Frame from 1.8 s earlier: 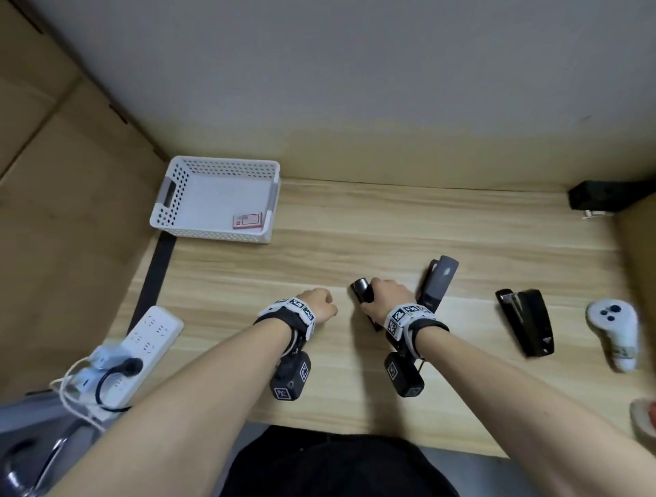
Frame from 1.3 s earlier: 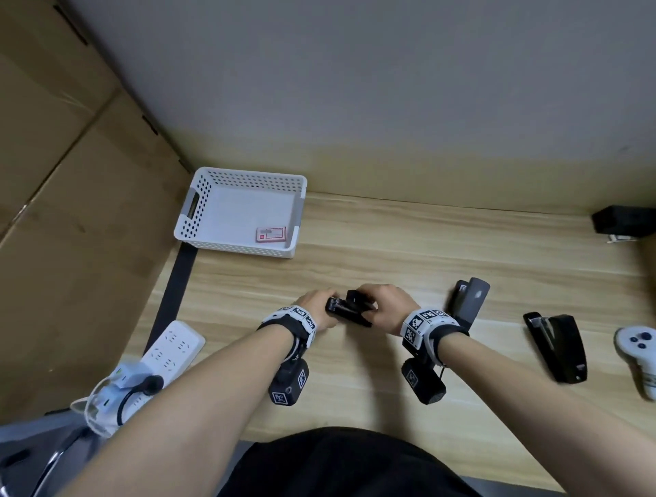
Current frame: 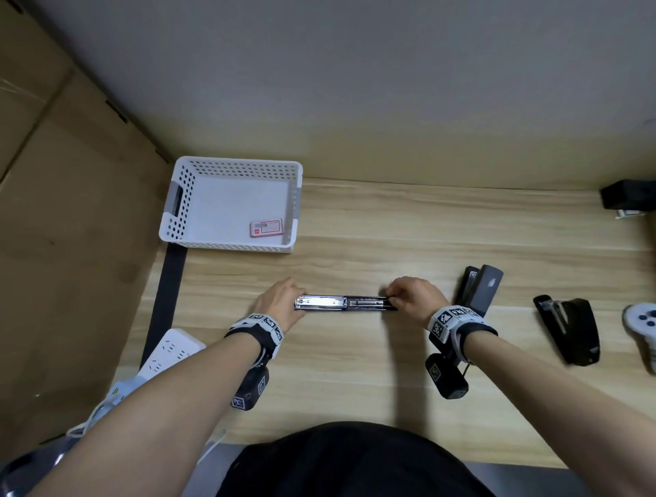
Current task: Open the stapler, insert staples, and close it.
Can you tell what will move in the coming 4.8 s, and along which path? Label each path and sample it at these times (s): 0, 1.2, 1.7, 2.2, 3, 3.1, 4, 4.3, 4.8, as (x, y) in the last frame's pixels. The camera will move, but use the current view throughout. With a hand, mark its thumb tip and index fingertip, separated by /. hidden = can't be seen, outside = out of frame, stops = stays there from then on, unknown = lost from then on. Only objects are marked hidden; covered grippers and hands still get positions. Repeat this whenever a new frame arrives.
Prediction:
red and white staple box: (266, 227) (268, 226) (312, 228) (370, 252) (366, 247) (367, 247) (363, 247) stops
left hand: (306, 310)/(307, 295) (250, 228)/(260, 220) (301, 236)/(305, 220) (356, 260)/(363, 247) (346, 248)/(350, 241) (347, 248)/(349, 241) (345, 249)/(348, 240) (343, 249)/(347, 240) (341, 255)/(346, 244)
right hand: (393, 302)/(390, 297) (343, 236)/(334, 234) (331, 247)/(330, 215) (382, 268)/(381, 248) (385, 256)/(385, 239) (388, 256)/(389, 239) (387, 249)/(387, 244) stops

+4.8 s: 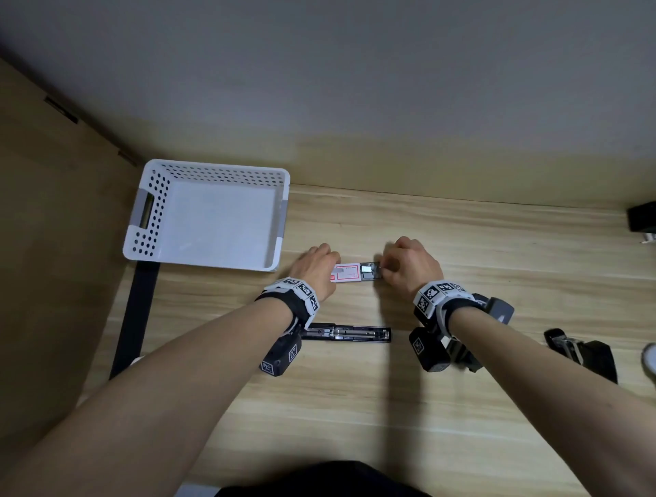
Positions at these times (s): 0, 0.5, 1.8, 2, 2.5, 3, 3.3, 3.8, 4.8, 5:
slim black stapler: (343, 333) (343, 333) (334, 327) (337, 328) (329, 330) (335, 329) (334, 329) (335, 329) (334, 339) (336, 336)
short strip of staples: hidden hidden hidden (341, 305) (328, 323) (299, 335) hidden hidden hidden hidden
left hand: (332, 277)/(338, 263) (314, 294)/(323, 267) (301, 335)/(304, 337) (305, 333)/(306, 336) (303, 338)/(303, 337) (273, 355)/(276, 332) (274, 358)/(276, 335) (276, 355)/(278, 337) (242, 361)/(250, 345) (254, 358)/(262, 336)
right hand: (382, 270)/(388, 269) (381, 272)/(387, 269) (336, 307)/(333, 302) (345, 311)/(340, 306) (328, 330)/(331, 325) (298, 343)/(296, 336) (292, 341)/(290, 336) (288, 339)/(302, 336) (295, 340)/(299, 341) (318, 348)/(321, 328)

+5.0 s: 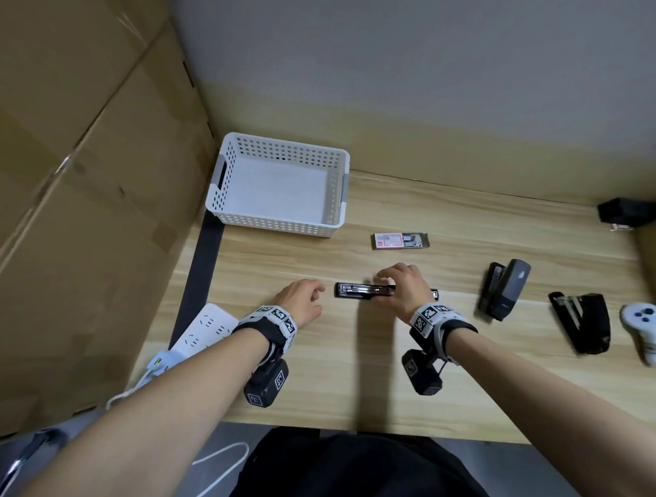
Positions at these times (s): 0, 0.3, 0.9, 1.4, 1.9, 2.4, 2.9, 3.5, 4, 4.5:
slim black stapler: (385, 292) (381, 292) (388, 284) (389, 278) (376, 269) (365, 266) (372, 267) stops
left hand: (320, 305)/(324, 288) (345, 301)/(348, 282) (348, 272)/(349, 283) (357, 262)/(354, 273) (343, 267)/(337, 265) (337, 274)/(334, 260) (324, 283)/(323, 258) (320, 315)/(326, 302) (320, 304)/(328, 299) (319, 306)/(327, 302)
right hand: (377, 295)/(378, 280) (401, 304)/(398, 286) (408, 277)/(414, 289) (410, 282)/(414, 279) (399, 275)/(396, 266) (393, 274)/(381, 258) (366, 287)/(368, 282) (365, 295)/(359, 294) (372, 279)/(365, 274) (365, 295)/(356, 289)

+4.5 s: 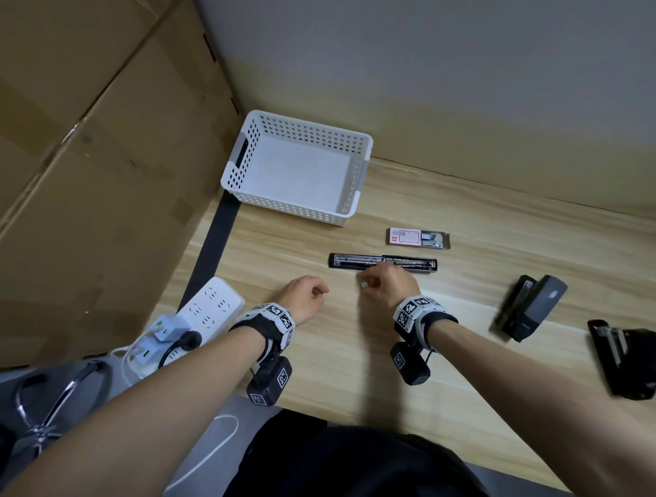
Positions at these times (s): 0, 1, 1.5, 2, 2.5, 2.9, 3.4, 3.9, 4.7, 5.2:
short strip of staples: (364, 284) hidden hidden hidden hidden hidden hidden hidden (375, 262) (376, 259)
left hand: (318, 295)/(327, 292) (327, 276)/(334, 276) (340, 250)/(335, 256) (342, 252)/(335, 259) (341, 252)/(336, 261) (342, 251)/(335, 260) (343, 253)/(337, 261) (347, 249)/(346, 247) (378, 260)/(374, 261) (377, 259)/(373, 260)
right hand: (368, 291)/(360, 283) (371, 276)/(372, 273) (370, 265)/(365, 253) (371, 262)/(368, 253) (368, 263)/(366, 256) (367, 261)/(365, 258) (371, 260)/(367, 258) (370, 260)/(368, 258) (370, 264)/(370, 257) (378, 265)/(379, 254)

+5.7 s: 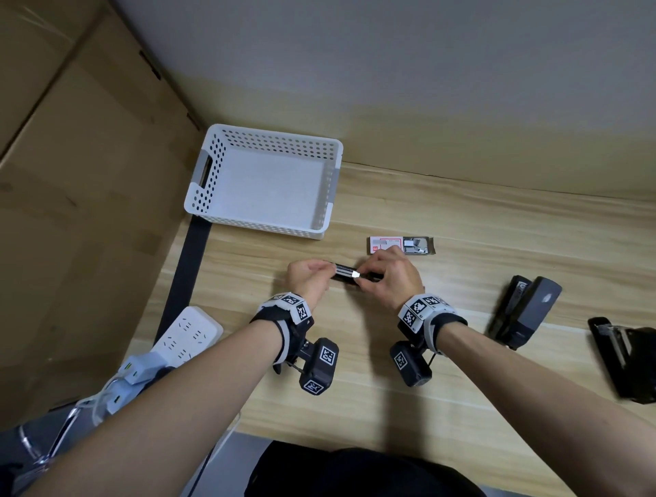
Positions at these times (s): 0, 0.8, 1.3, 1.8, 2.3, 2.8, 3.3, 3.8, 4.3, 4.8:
slim black stapler: (356, 275) (360, 277) (362, 276) (371, 273) (371, 273) (379, 275) (379, 275) (379, 275) (379, 275) (366, 273)
left hand: (333, 266)/(334, 267) (329, 261)/(327, 260) (329, 264)/(326, 264) (313, 262)/(317, 267) (295, 269)/(305, 268) (372, 252)/(379, 248) (385, 246)/(393, 235) (365, 253)/(371, 232) (303, 281)/(311, 268) (313, 285)/(320, 276)
right hand: (356, 279)/(358, 274) (360, 278)/(360, 275) (360, 279)/(357, 268) (363, 296)/(345, 279) (342, 288)/(319, 271) (437, 254)/(432, 250) (411, 241)/(413, 238) (413, 246)/(411, 249) (371, 264)/(371, 270) (355, 268)/(365, 281)

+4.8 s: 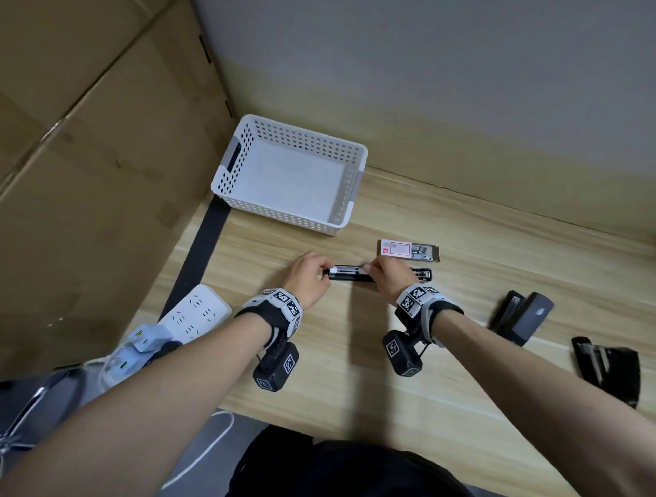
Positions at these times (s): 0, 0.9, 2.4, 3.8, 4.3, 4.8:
slim black stapler: (371, 274) (378, 275) (354, 277) (358, 288) (376, 287) (380, 286)
short strip of staples: (363, 270) (366, 272) (333, 270) (339, 282) stops
left hand: (326, 275)/(333, 269) (364, 275)/(365, 269) (328, 272)/(338, 273) (331, 285)/(340, 287) (339, 288)/(346, 284) (346, 289)/(348, 285)
right hand: (366, 265)/(374, 279) (370, 268)/(375, 280) (368, 277)/(366, 272) (366, 288)/(365, 284) (379, 297)/(364, 287) (373, 301)/(352, 292)

